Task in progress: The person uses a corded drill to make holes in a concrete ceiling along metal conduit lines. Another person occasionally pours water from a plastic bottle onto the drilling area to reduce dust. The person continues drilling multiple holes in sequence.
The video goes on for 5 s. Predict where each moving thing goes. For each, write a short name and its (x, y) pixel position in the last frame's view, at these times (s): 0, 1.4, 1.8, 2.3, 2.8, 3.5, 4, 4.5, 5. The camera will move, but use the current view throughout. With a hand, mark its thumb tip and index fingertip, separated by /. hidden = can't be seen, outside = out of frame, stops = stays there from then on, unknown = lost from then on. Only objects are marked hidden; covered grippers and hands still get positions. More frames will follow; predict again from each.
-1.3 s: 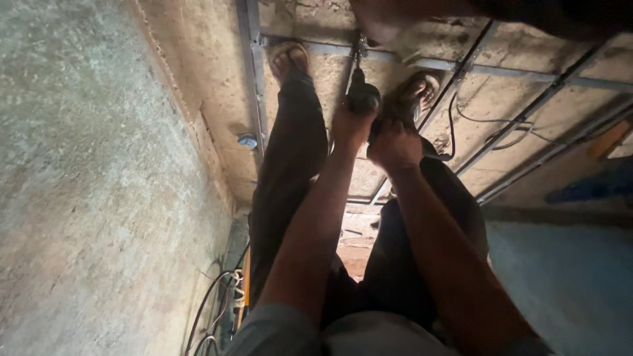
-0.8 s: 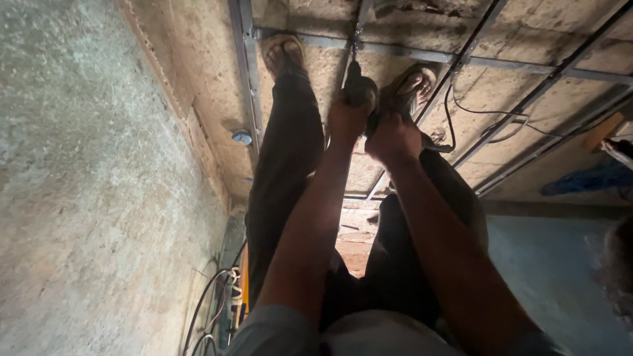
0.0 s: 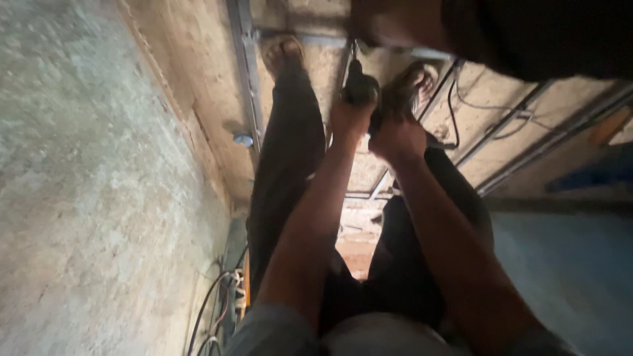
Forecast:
green corded electric drill: (361, 90) (365, 92) (359, 96) (361, 89) (431, 232) outside (456, 324) (452, 340) (423, 352)
left hand: (375, 98)/(361, 94) (378, 102)/(362, 100) (372, 100)/(358, 87) (377, 89)/(357, 79) (373, 221)/(359, 192) (227, 337)/(196, 310) outside/(280, 342) (213, 331)/(205, 315) (254, 339)/(239, 332)
right hand: (377, 134)/(386, 117) (380, 134)/(386, 122) (382, 133)/(388, 112) (380, 127)/(382, 116) (428, 265)/(445, 247) outside (446, 344)/(452, 335) outside outside

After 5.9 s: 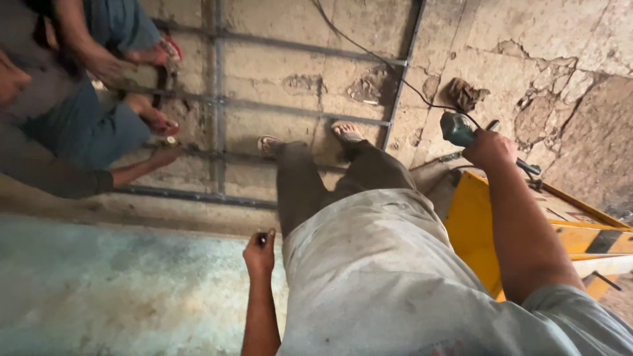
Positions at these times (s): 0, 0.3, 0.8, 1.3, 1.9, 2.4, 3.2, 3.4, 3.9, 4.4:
green corded electric drill: (458, 130) (431, 131) (341, 158) (379, 143) (396, 90) (356, 52) outside outside (294, 37) (293, 39)
left hand: (272, 228)/(266, 233) (223, 231)/(216, 236) (239, 169)/(232, 173) (203, 217)/(205, 232) (357, 274)/(355, 276) (343, 257)/(347, 262) (307, 117)/(312, 123) (307, 49)/(312, 54) (293, 34)/(300, 38) (289, 38)/(296, 43)
right hand: (469, 150)/(476, 141) (437, 154)/(445, 145) (351, 180)/(354, 172) (391, 159)/(394, 155) (415, 99)/(413, 80) (383, 57)/(376, 37) outside outside (311, 32)/(295, 24) (311, 36)/(297, 26)

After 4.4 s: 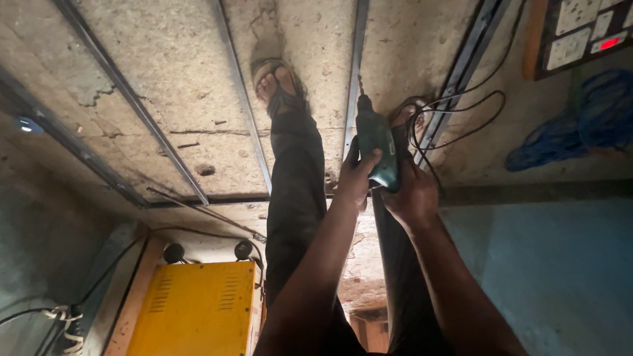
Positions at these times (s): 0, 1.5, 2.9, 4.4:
green corded electric drill: (376, 142) (371, 133) (367, 123) (358, 127)
left hand: (380, 150)/(368, 133) (391, 144)/(351, 127) (382, 137)/(368, 121) (373, 143)/(352, 116)
right hand: (383, 187)/(397, 161) (383, 179)/(398, 164) (386, 165)/(392, 157) (351, 175)/(368, 163)

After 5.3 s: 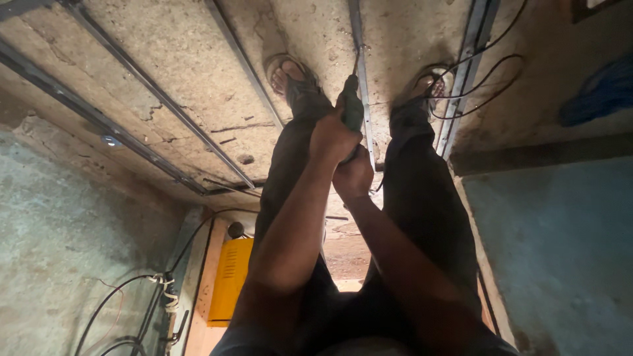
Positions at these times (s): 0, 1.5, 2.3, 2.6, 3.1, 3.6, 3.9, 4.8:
green corded electric drill: (351, 111) (365, 108) (366, 108) (368, 107) (370, 106) (369, 108) (368, 106) (364, 112)
left hand: (358, 135)/(346, 100) (378, 124)/(365, 111) (382, 123)/(366, 105) (385, 120)/(366, 97) (389, 118)/(371, 101) (387, 118)/(373, 100) (382, 120)/(362, 101) (379, 130)/(353, 115)
right hand: (327, 154)/(349, 146) (375, 150)/(387, 140) (369, 156)/(390, 137) (383, 146)/(394, 135) (374, 160)/(396, 131) (381, 151)/(394, 133) (374, 160)/(392, 132) (375, 165)/(389, 142)

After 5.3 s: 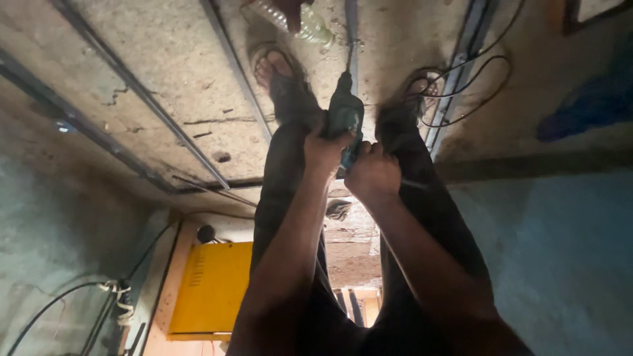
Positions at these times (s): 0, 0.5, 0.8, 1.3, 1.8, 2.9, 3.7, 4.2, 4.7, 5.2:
green corded electric drill: (345, 116) (343, 115) (345, 115) (346, 113) (345, 116) (349, 117) (362, 105) stops
left hand: (352, 134)/(343, 124) (349, 133)/(340, 122) (351, 135)/(341, 124) (350, 134)/(343, 126) (349, 135)/(342, 128) (352, 137)/(345, 124) (375, 126)/(345, 102) (380, 119)/(365, 98) (377, 121)/(358, 99) (379, 115)/(348, 97)
right hand: (353, 163)/(365, 154) (352, 165)/(363, 153) (356, 165)/(366, 154) (360, 163)/(366, 154) (361, 163)/(366, 155) (368, 161)/(372, 154) (376, 163)/(389, 140) (371, 158)/(385, 137) (369, 157)/(382, 137) (357, 160)/(380, 137)

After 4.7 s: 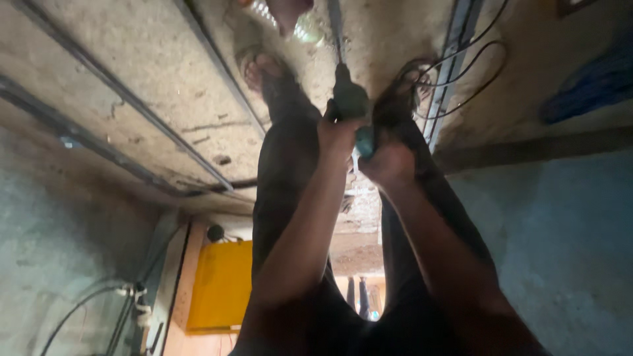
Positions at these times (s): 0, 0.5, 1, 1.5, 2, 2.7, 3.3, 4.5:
left hand: (366, 120)/(347, 98) (366, 116)/(336, 98) (365, 112)/(336, 97) (366, 113)/(335, 95) (367, 111)/(339, 96) (365, 113)/(334, 96) (364, 106)/(340, 94) (358, 112)/(340, 103)

